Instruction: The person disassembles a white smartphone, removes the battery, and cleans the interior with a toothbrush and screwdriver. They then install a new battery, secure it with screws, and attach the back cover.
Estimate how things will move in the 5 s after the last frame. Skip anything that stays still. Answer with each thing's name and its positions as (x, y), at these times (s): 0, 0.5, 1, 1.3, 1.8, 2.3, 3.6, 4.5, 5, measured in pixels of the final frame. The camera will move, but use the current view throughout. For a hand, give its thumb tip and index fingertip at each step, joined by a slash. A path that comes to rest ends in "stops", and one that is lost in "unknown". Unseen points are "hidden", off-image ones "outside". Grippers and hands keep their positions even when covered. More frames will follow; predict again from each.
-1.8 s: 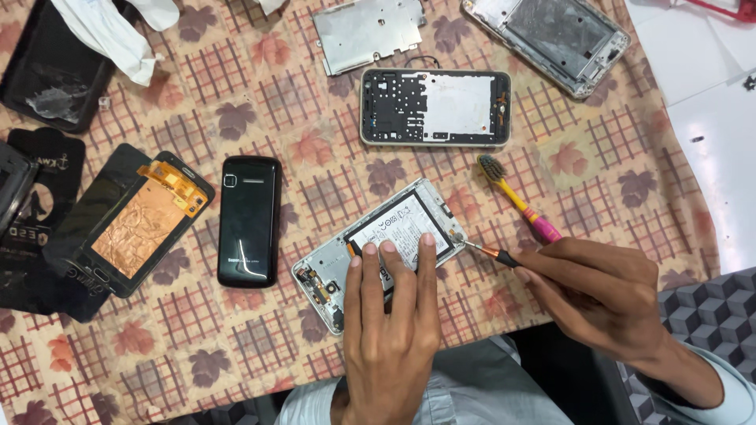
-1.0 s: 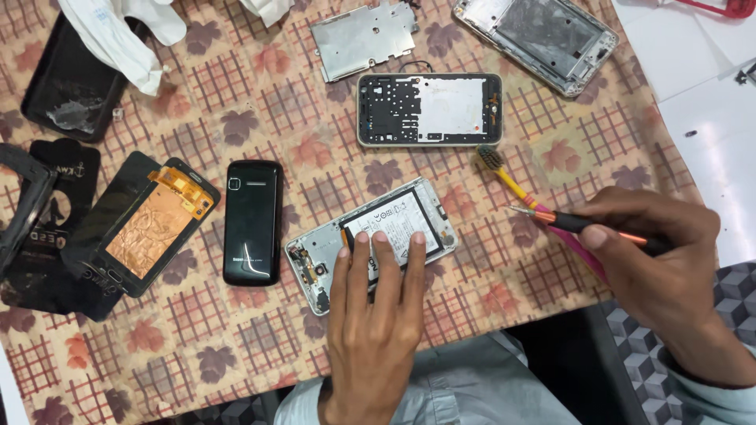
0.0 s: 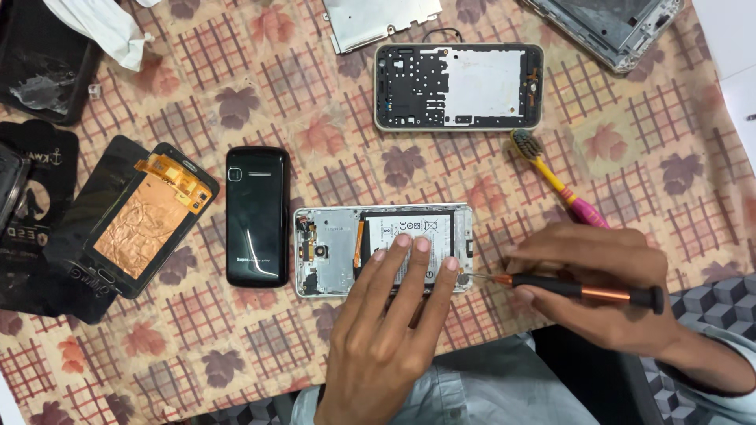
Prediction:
black and orange screwdriver: (569, 288) (560, 309) (559, 309) stops
right hand: (521, 287)/(512, 251) (516, 304)/(508, 286) stops

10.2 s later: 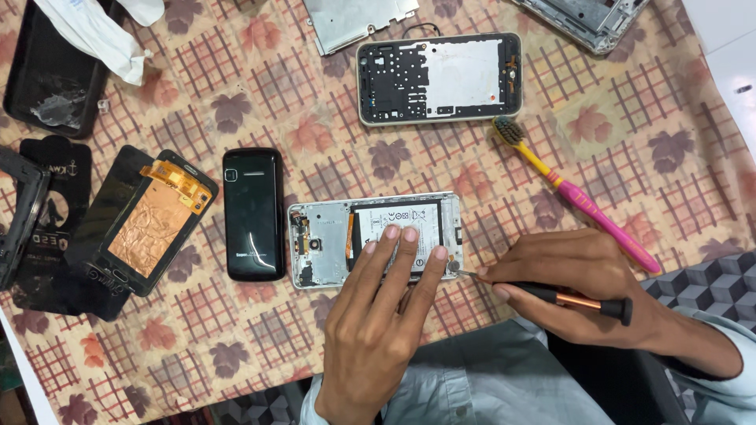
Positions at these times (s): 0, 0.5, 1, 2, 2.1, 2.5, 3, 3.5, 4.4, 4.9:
black and orange screwdriver: (546, 294) (545, 292) (552, 284) (651, 110) (633, 68) stops
pink and yellow toothbrush: (576, 195) (576, 195) (576, 195) (576, 195) (576, 195) (559, 186) (549, 273) (553, 273) stops
left hand: (415, 292)/(441, 248) (416, 292)/(440, 246) (414, 295)/(441, 244) (401, 292)/(439, 249) (399, 292)/(437, 248) (407, 286)/(436, 247) (402, 289)/(435, 247) (409, 285)/(434, 245) stops
right hand: (502, 292)/(486, 269) (502, 290)/(488, 270) (510, 284)/(497, 262) (633, 126)/(667, 102) (627, 152)/(678, 104) (546, 222)/(552, 196) (583, 291)/(520, 270) (577, 299)/(514, 273) stops

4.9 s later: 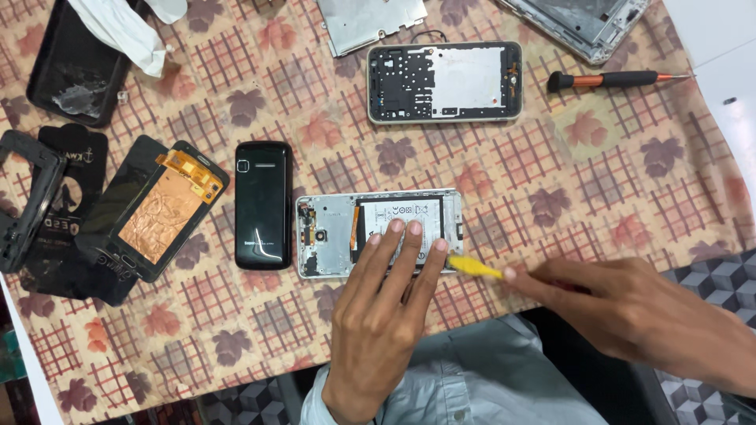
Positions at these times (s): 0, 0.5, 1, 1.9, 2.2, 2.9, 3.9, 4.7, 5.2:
pink and yellow toothbrush: (555, 284) (561, 279) (553, 282) (567, 279) (562, 288) (560, 292) (558, 293) (610, 193) (623, 218)
left hand: (415, 281)/(442, 238) (404, 282)/(431, 234) (403, 286)/(432, 234) (400, 293)/(430, 236) (401, 287)/(432, 237) (401, 282)/(433, 237) (400, 281)/(432, 235) (422, 279)/(451, 234) (420, 298)/(421, 253)
right hand: (572, 308)/(513, 275) (574, 305)/(520, 270) (562, 308)/(515, 275) (567, 292)/(521, 272) (568, 311)/(522, 274) (562, 314)/(521, 281) (571, 310)/(515, 281) (605, 203)/(601, 179) (473, 298)/(432, 237)

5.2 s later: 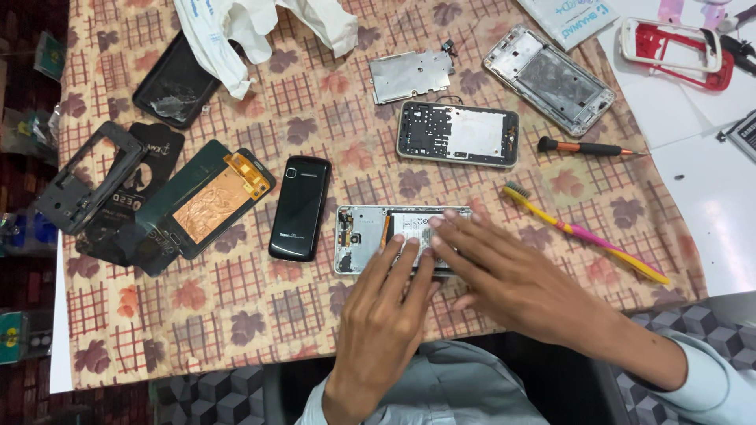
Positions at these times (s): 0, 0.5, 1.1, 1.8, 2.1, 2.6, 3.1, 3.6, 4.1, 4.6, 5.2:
white and grey empty phone frame: (549, 80) (549, 80) (520, 67) (539, 76) (594, 86) (513, 301) (429, 312) (352, 407) (295, 407) (324, 346) (341, 336)
left hand: (420, 298)/(425, 253) (414, 289)/(419, 254) (407, 295)/(419, 253) (407, 296)/(417, 253) (408, 293)/(415, 262) (428, 309)/(419, 253) (361, 275)/(353, 222) (258, 345)/(287, 216) (211, 288)/(297, 213) (237, 245)/(315, 221) (267, 233)/(361, 231)
right hand: (465, 305)/(435, 238) (465, 306)/(438, 266) (517, 94)/(530, 38) (556, 68)/(565, 46) (591, 113)/(587, 131) (506, 300)/(493, 305) (539, 239)/(561, 171) (518, 325)/(522, 233) (414, 373)/(426, 349) (434, 349)/(433, 311) (408, 352)/(434, 319)

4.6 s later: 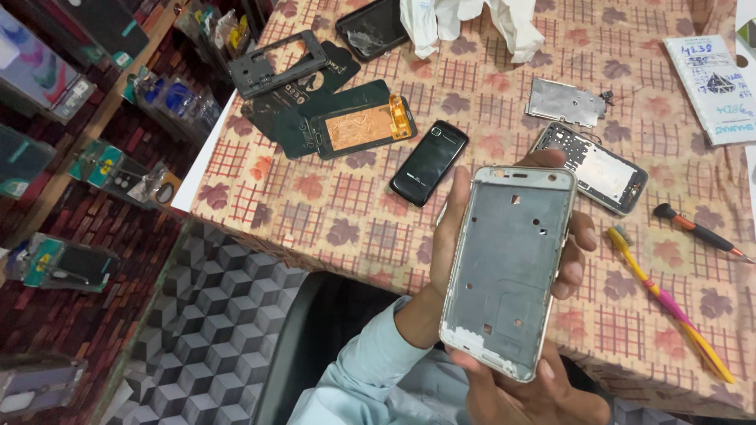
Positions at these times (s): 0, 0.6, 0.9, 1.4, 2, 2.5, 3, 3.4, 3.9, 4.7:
black and orange screwdriver: (703, 234) (703, 234) (703, 234) (703, 234) (703, 234) (703, 234) (703, 234) (703, 234) (703, 234) (678, 226)
pink and yellow toothbrush: (670, 305) (670, 305) (670, 305) (670, 305) (659, 302) (627, 317) (556, 307) (584, 286) (705, 300) (671, 282)
white and grey empty phone frame: (508, 269) (522, 273) (523, 272) (520, 222) (524, 229) (515, 238) (505, 239) (532, 273) (527, 285) hidden
left hand: (453, 167)/(551, 173) (471, 173)/(577, 200) (470, 167)/(574, 192) (457, 167)/(567, 204) (460, 197)/(574, 205) (472, 255)/(557, 203) (455, 238)/(531, 195) (503, 268)/(539, 254) (493, 290)/(550, 234) outside
right hand: (509, 355)/(508, 328) (470, 350)/(508, 335) (472, 340)/(523, 337) (524, 306)/(577, 308) (637, 306)/(655, 283) (629, 317)/(635, 295) (566, 318)/(560, 289) (589, 302)/(590, 269) (699, 314)/(706, 279) (671, 256)/(691, 219)

